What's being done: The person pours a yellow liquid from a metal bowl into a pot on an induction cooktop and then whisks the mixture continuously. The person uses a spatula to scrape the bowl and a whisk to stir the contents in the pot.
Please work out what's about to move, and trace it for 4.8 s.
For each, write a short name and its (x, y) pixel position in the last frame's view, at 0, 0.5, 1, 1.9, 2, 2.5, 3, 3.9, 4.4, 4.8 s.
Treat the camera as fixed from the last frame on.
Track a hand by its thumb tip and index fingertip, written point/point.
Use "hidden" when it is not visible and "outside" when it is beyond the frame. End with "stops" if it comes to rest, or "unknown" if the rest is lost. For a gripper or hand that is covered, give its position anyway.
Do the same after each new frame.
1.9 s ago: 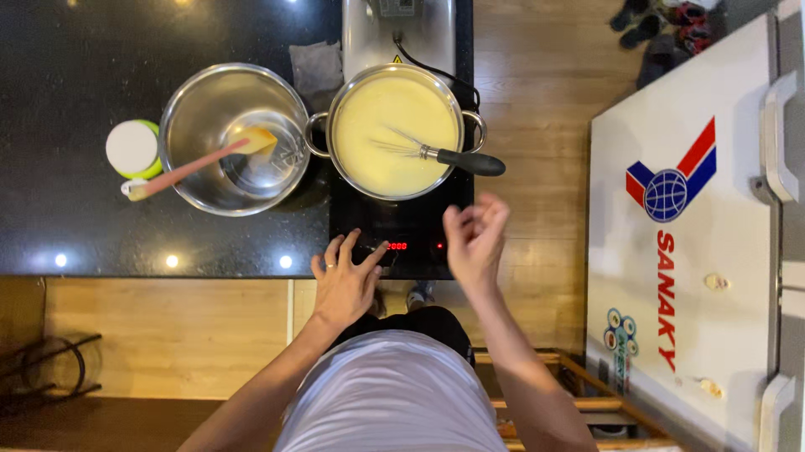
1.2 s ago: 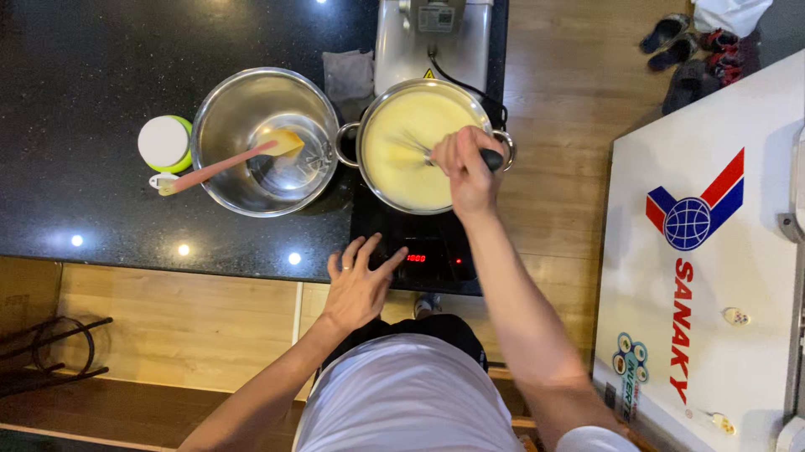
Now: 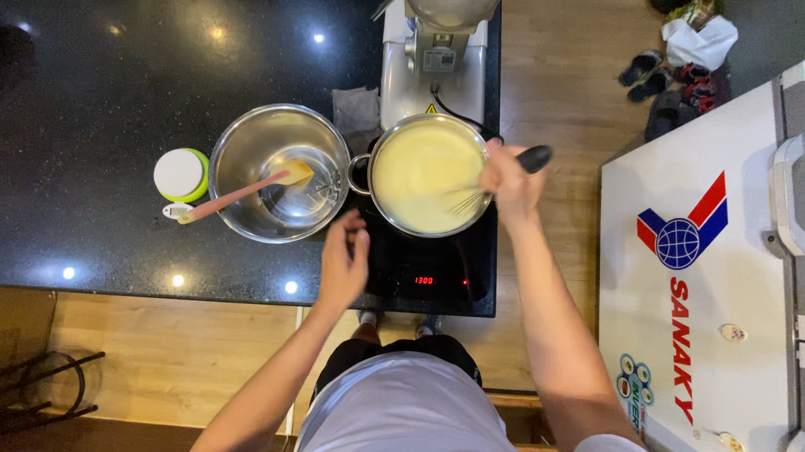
wire whisk with black handle: (496, 183) (462, 161) (487, 147) (483, 150) (461, 157) (478, 155) (479, 153) (457, 168) (458, 166) (477, 147)
left hand: (367, 232)/(358, 215) (357, 156)/(360, 177) (358, 160)/(361, 182) (357, 161)/(360, 184) (358, 161)/(359, 184) (357, 162)/(356, 184) (355, 161)/(353, 185) (351, 160)/(347, 185) stops
right hand: (486, 146)/(491, 183) (477, 117)/(480, 154) (483, 104)/(488, 144) (467, 114)/(470, 147) (465, 118)/(463, 140) (474, 120)/(481, 156) (469, 120)/(471, 154) (454, 132)/(470, 156) (457, 127)/(474, 152) (474, 115)/(483, 146)

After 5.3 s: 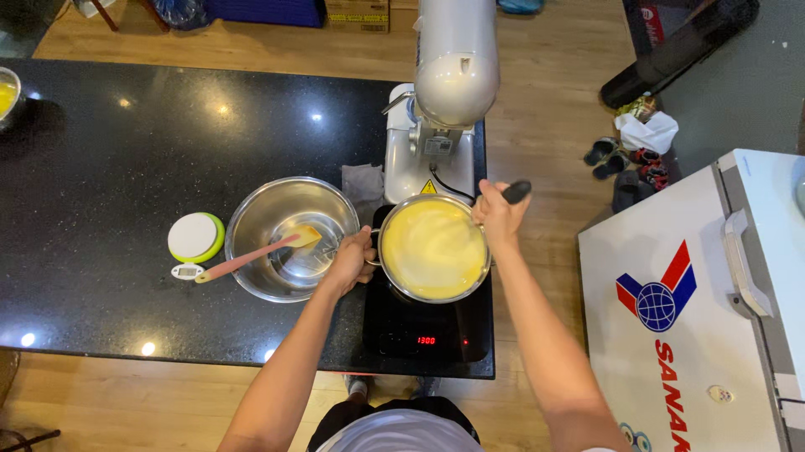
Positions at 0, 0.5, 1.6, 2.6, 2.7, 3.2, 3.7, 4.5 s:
wire whisk with black handle: (483, 217) (487, 220) (485, 216) (465, 229) (493, 220) (468, 229) (478, 214) (484, 217)

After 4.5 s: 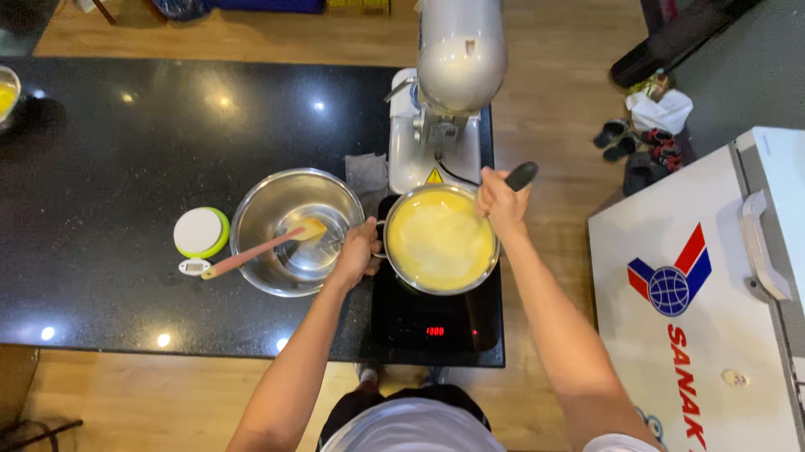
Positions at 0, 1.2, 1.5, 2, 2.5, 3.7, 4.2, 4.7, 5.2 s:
wire whisk with black handle: (491, 205) (476, 204) (477, 205) (481, 208) (463, 218) (458, 214) (485, 209) (463, 218) (482, 199)
right hand: (478, 177)/(490, 204) (480, 175)/(487, 200) (482, 175)/(488, 206) (465, 180)/(476, 202) (463, 184)/(479, 211) (462, 182)/(473, 205) (476, 179)/(486, 210) (454, 187)/(473, 210) (478, 173)/(484, 201)

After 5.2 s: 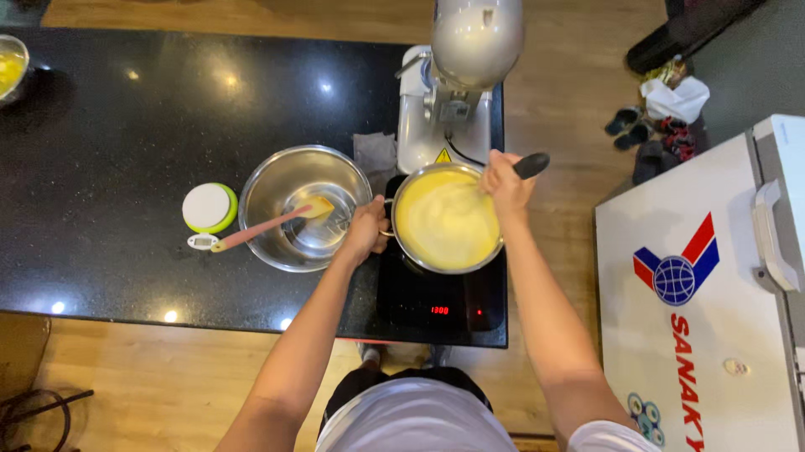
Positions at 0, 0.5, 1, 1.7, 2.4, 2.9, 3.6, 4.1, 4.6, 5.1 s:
wire whisk with black handle: (494, 183) (482, 196) (492, 189) (477, 197) (490, 198) (484, 198) (483, 202) (479, 200) (493, 185) (507, 188)
right hand: (491, 156)/(496, 185) (474, 170)/(483, 186) (491, 157)/(498, 187) (488, 158)/(497, 187) (480, 165)/(491, 190) (496, 163)/(495, 192) (478, 170)/(494, 196) (494, 165)/(500, 186) (501, 157)/(502, 184) (493, 160)/(501, 186)

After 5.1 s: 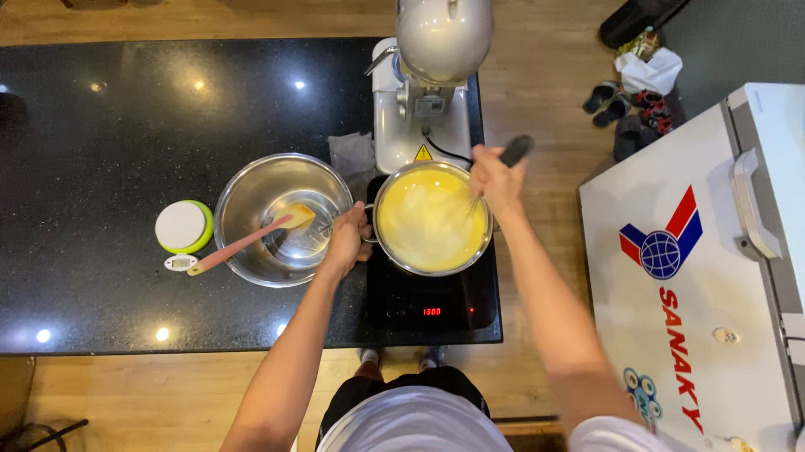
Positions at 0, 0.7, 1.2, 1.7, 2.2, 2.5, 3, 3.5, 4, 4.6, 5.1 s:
wire whisk with black handle: (487, 185) (463, 196) (478, 182) (485, 182) (466, 193) (471, 194) (455, 193) (452, 192) (475, 183) (462, 183) (484, 177)
right hand: (470, 157)/(480, 184) (471, 157)/(476, 189) (474, 152)/(485, 184) (474, 157)/(483, 184) (453, 166)/(471, 183) (453, 163)/(466, 184) (445, 166)/(463, 188) (463, 159)/(464, 182) (467, 157)/(479, 186) (468, 155)/(479, 183) (462, 152)/(477, 182)

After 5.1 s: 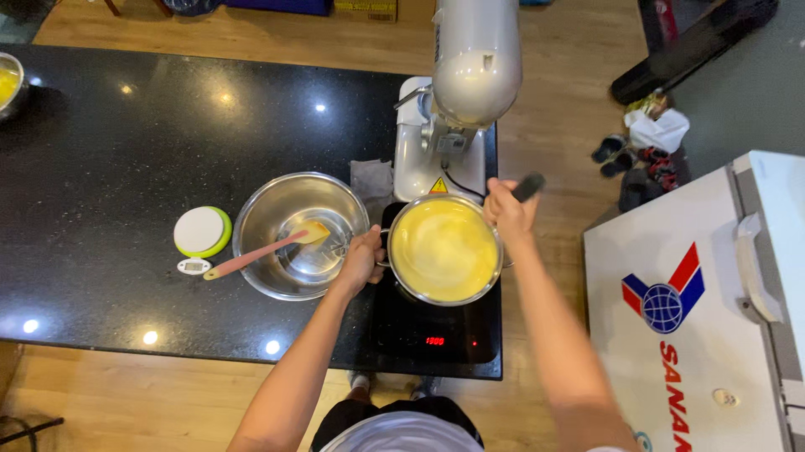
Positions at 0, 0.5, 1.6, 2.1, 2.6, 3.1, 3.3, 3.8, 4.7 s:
wire whisk with black handle: (501, 211) (482, 228) (469, 228) (474, 222) (492, 214) (495, 218) (474, 226) (467, 227) (476, 230)
right hand: (482, 186)/(494, 215) (468, 202)/(487, 217) (472, 201)/(491, 227) (482, 194)/(479, 214) (490, 189)/(496, 217) (478, 194)/(485, 216) (465, 201)/(479, 215) (474, 194)/(485, 219) (471, 202)/(484, 214)

